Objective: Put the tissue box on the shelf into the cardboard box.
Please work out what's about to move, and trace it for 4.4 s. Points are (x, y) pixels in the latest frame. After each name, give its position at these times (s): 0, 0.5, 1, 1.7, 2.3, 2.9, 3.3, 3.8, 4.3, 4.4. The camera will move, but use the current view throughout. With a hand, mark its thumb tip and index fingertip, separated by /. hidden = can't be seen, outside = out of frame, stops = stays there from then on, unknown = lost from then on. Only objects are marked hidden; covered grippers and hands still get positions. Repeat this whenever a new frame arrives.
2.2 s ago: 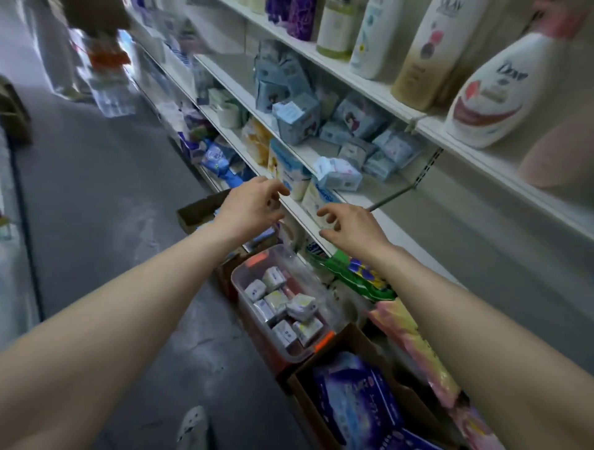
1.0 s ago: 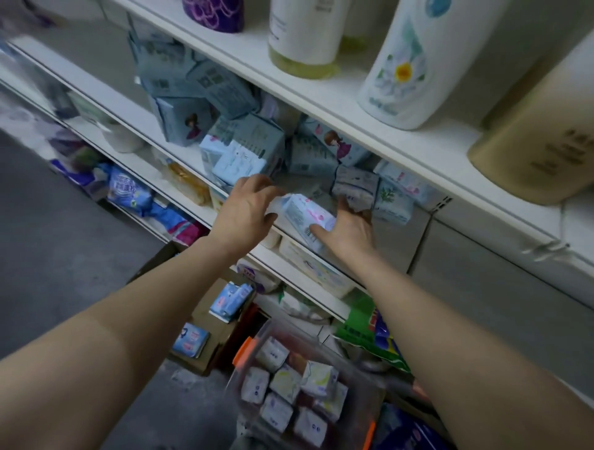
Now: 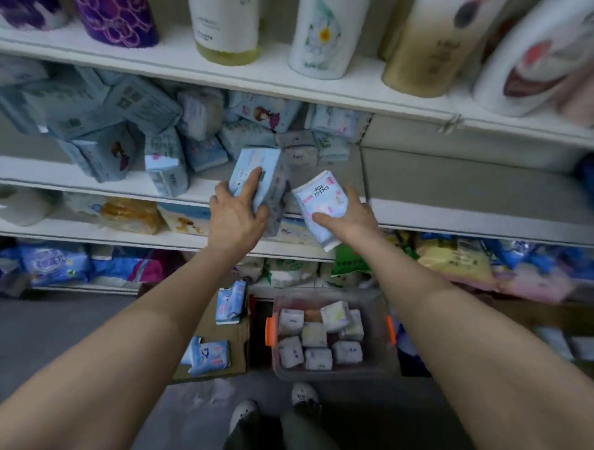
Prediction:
small pale blue tissue pack with pink print: (321, 206) (457, 273) outside (589, 375) hidden hidden (546, 345) stops
large blue tissue box with cartoon girl: (259, 186) (445, 256) outside outside outside outside outside outside outside outside
left hand: (263, 201)/(255, 167) (467, 273)/(452, 233) outside outside outside outside outside outside outside outside
right hand: (312, 215)/(343, 190) (518, 305)/(531, 283) outside outside outside outside outside outside outside outside

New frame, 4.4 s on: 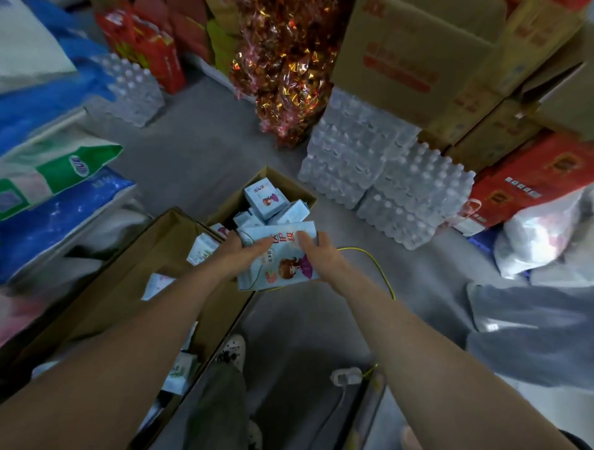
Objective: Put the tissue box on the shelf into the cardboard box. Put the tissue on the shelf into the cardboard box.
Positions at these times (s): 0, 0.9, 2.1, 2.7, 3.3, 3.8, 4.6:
large blue tissue box with cartoon girl: (277, 255) (247, 208) (231, 182) hidden hidden hidden hidden
left hand: (275, 236)/(262, 237) (236, 207)/(231, 212) (200, 161)/(191, 151) outside unknown
right hand: (298, 228)/(306, 234) (257, 195)/(261, 192) (220, 152)/(204, 143) outside unknown

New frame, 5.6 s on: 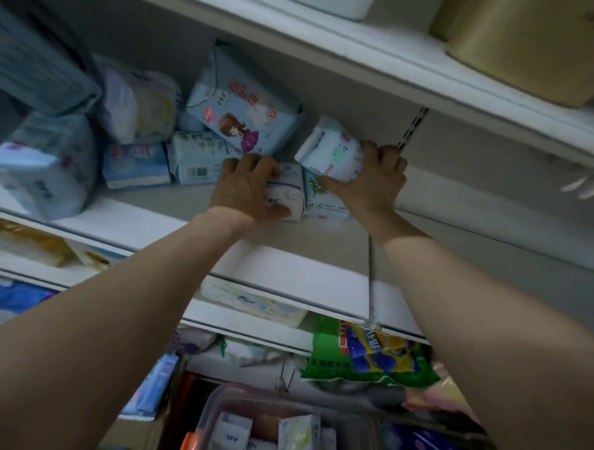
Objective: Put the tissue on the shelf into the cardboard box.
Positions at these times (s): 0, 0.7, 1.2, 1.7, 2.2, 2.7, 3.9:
small white tissue pack: (283, 190) (268, 264) (278, 373) hidden hidden hidden (270, 428)
small blue tissue pack with pink flowers: (330, 151) (364, 276) outside outside outside outside hidden
left hand: (282, 210)/(271, 171) (268, 320)/(254, 245) outside/(275, 389) outside outside outside (282, 262)/(284, 225)
right hand: (321, 181)/(361, 148) (344, 292)/(396, 278) outside/(432, 445) outside outside outside (330, 258)/(334, 226)

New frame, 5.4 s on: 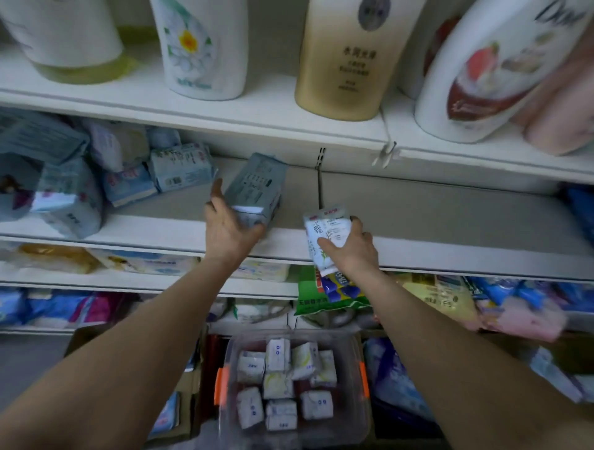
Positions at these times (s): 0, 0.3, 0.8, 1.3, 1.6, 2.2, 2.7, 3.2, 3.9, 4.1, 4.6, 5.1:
small tissue pack with green leaf print: (327, 238) (345, 258) (489, 312) outside hidden hidden hidden hidden hidden hidden hidden hidden
large blue tissue box with cartoon girl: (255, 189) (279, 204) (460, 294) outside outside outside outside outside outside outside hidden hidden
left hand: (264, 223)/(222, 185) (285, 226)/(268, 202) (446, 309)/(432, 279) outside outside outside outside outside outside outside outside outside
right hand: (320, 239)/(350, 221) (344, 260)/(365, 252) (502, 323)/(527, 312) outside outside outside outside outside outside outside outside outside

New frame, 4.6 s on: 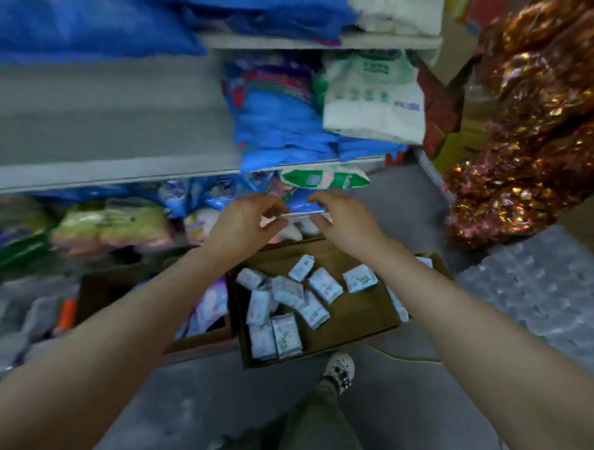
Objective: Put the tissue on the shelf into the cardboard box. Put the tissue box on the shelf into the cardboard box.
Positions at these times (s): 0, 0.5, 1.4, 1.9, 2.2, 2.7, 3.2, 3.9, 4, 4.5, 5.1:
left hand: (284, 223)/(283, 216) outside outside outside outside outside outside outside outside outside outside
right hand: (312, 215)/(308, 197) outside outside outside outside outside outside outside outside outside outside

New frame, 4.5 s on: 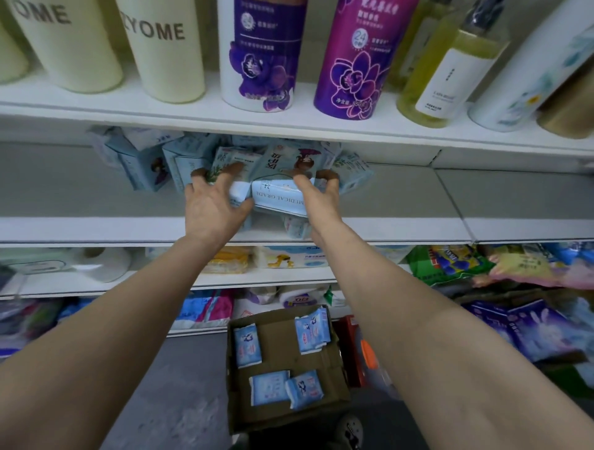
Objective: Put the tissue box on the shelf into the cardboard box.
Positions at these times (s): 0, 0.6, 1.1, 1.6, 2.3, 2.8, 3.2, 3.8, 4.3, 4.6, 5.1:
blue tissue pack with green leaf print: (233, 173) (393, 221) outside outside outside outside outside stops
large blue tissue box with cartoon girl: (287, 180) (450, 248) outside outside outside outside outside outside outside outside hidden
left hand: (250, 195)/(228, 176) (411, 252)/(399, 216) outside outside outside outside outside outside outside outside outside
right hand: (293, 176)/(310, 176) (476, 262)/(495, 239) outside outside outside outside outside outside outside outside outside

